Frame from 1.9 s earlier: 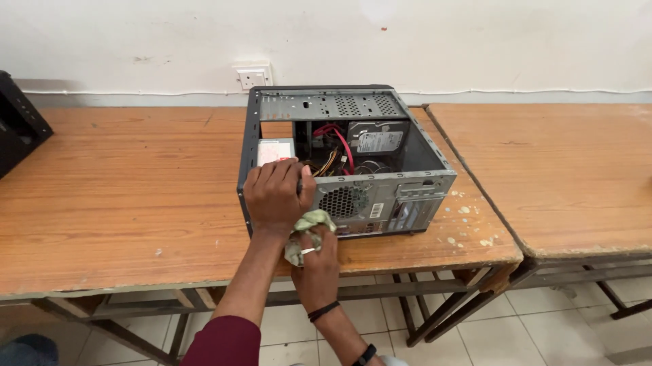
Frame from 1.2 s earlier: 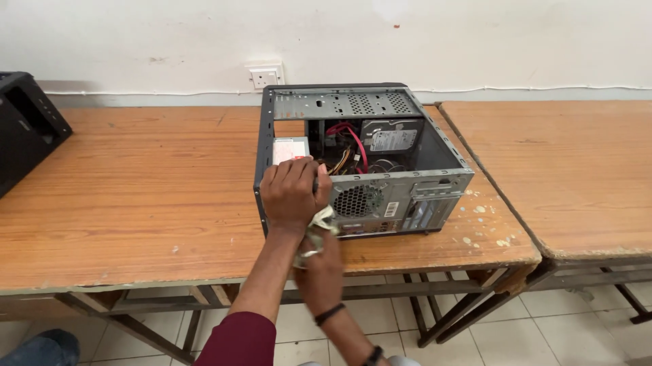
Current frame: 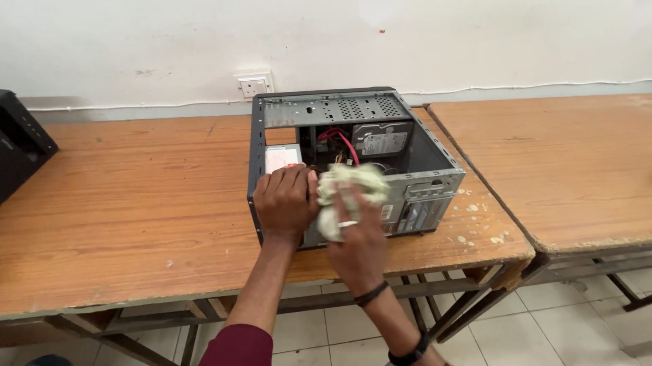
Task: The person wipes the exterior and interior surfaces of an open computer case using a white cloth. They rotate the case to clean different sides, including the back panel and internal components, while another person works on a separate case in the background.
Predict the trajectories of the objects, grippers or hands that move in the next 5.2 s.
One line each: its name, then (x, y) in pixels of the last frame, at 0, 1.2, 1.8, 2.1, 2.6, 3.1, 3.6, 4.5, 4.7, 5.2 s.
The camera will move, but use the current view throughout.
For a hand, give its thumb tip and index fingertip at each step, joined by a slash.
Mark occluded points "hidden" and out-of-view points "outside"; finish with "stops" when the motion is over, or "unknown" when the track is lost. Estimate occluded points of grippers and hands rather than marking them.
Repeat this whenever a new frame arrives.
pale greenish-white cloth: (349, 196) (423, 161) (422, 177) (369, 174) (417, 179) (388, 178) (366, 176) (378, 189) (415, 185) (361, 192)
right hand: (336, 222)/(338, 186) (414, 165)/(423, 156) (413, 168)/(423, 172) (355, 175)/(363, 171) (403, 168)/(409, 170) (373, 173)/(380, 176) (346, 190)/(347, 175) (360, 185)/(366, 181) (408, 168)/(416, 180) (350, 188)/(351, 177)

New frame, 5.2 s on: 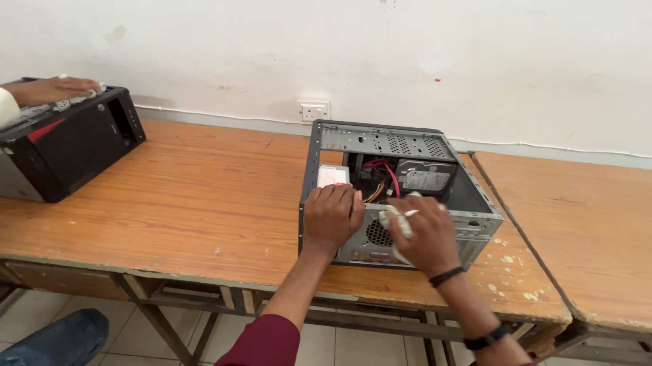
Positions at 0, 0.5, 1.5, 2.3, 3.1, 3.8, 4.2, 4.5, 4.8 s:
pale greenish-white cloth: (401, 222) (398, 211) (428, 243) (396, 234) (390, 259) (426, 219) (402, 207) (426, 211) (386, 231)
left hand: (357, 193)/(352, 192) (356, 192)/(352, 192) (357, 192)/(353, 193) (366, 199)/(358, 192) (351, 194)/(357, 192) (377, 216)/(363, 202) (375, 218)/(363, 182) (378, 218)/(367, 186) (411, 240)/(384, 193)
right hand: (392, 216)/(394, 206) (375, 225)/(376, 199) (406, 256)/(424, 229) (367, 256)/(371, 225) (379, 270)/(376, 245) (425, 224)/(431, 196) (366, 228)/(367, 189) (424, 212)/(446, 182) (392, 211)/(385, 191)

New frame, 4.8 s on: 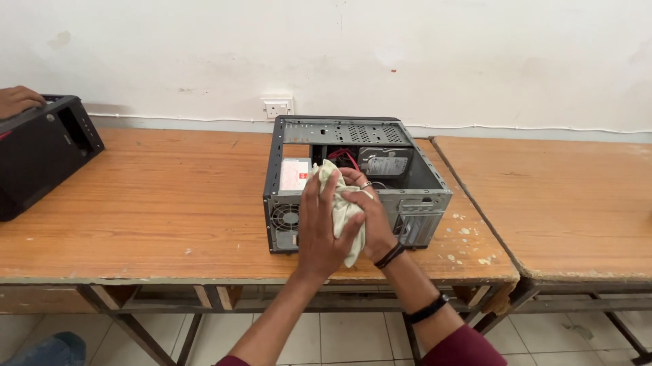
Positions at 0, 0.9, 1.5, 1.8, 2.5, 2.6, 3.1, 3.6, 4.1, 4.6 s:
pale greenish-white cloth: (341, 208) (398, 201) (354, 190) (292, 202) (281, 230) (289, 240) (289, 244) (290, 217) (298, 203) (332, 216)
left hand: (363, 213)/(334, 172) (407, 215)/(399, 183) (373, 213)/(387, 187) (309, 228)/(315, 205) (291, 249)/(293, 213) (304, 260)/(301, 222) (293, 258)/(300, 222) (297, 228)/(282, 205) (306, 224)/(303, 202) (317, 237)/(318, 223)
right hand: (347, 190)/(341, 173) (422, 177)/(425, 192) (425, 173)/(425, 186) (423, 174)/(423, 185) (425, 175)/(425, 190) stops

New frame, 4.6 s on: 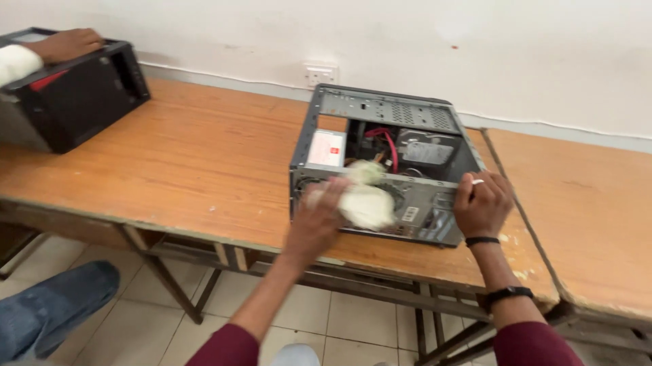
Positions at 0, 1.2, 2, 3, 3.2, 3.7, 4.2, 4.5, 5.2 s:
pale greenish-white cloth: (359, 197) (427, 250) (411, 243) (406, 216) (388, 198) (405, 204) (368, 214) (359, 208) (376, 207)
left hand: (339, 216)/(342, 202) (406, 259)/(427, 262) (392, 253)/(404, 249) (380, 210)/(413, 215) (369, 210)/(367, 203) (402, 225)/(439, 236) (382, 255)/(406, 246) (354, 231)/(372, 234) (373, 224)/(405, 224)

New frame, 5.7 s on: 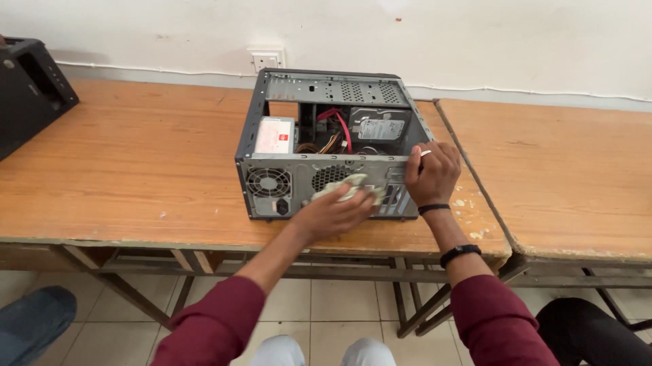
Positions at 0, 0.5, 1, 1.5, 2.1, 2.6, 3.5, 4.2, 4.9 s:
pale greenish-white cloth: (348, 190) (344, 192) (346, 186) (333, 190) (334, 177) (311, 159) (352, 166) (315, 165) (287, 160)
left hand: (349, 212)/(374, 203) (341, 212)/(363, 206) (350, 203)/(373, 190) (341, 204)/(361, 188) (345, 191)/(364, 170) (323, 155)/(315, 141) (371, 167)/(361, 150) (332, 161)/(320, 149) (294, 163)/(288, 155)

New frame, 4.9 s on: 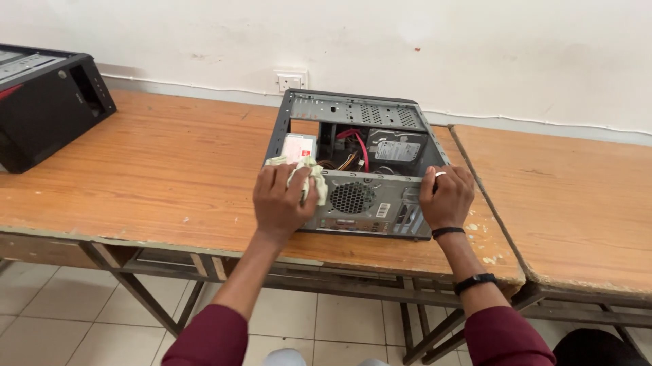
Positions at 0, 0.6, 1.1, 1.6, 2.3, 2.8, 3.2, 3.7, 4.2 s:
pale greenish-white cloth: (304, 176) (307, 171) (377, 187) (341, 183) (325, 182) (350, 186) (341, 183) (317, 182) (365, 191)
left hand: (310, 179)/(305, 171) (311, 168)/(305, 169) (384, 197)/(382, 181) (357, 184)/(348, 173) (332, 176)/(324, 171) (357, 196)/(353, 182) (357, 185)/(349, 180) (320, 185)/(313, 175) (399, 193)/(390, 183)
right hand: (431, 168)/(430, 179) (420, 171)/(421, 185) (419, 176)/(420, 186) (420, 173)/(421, 182) (418, 175)/(419, 182) stops

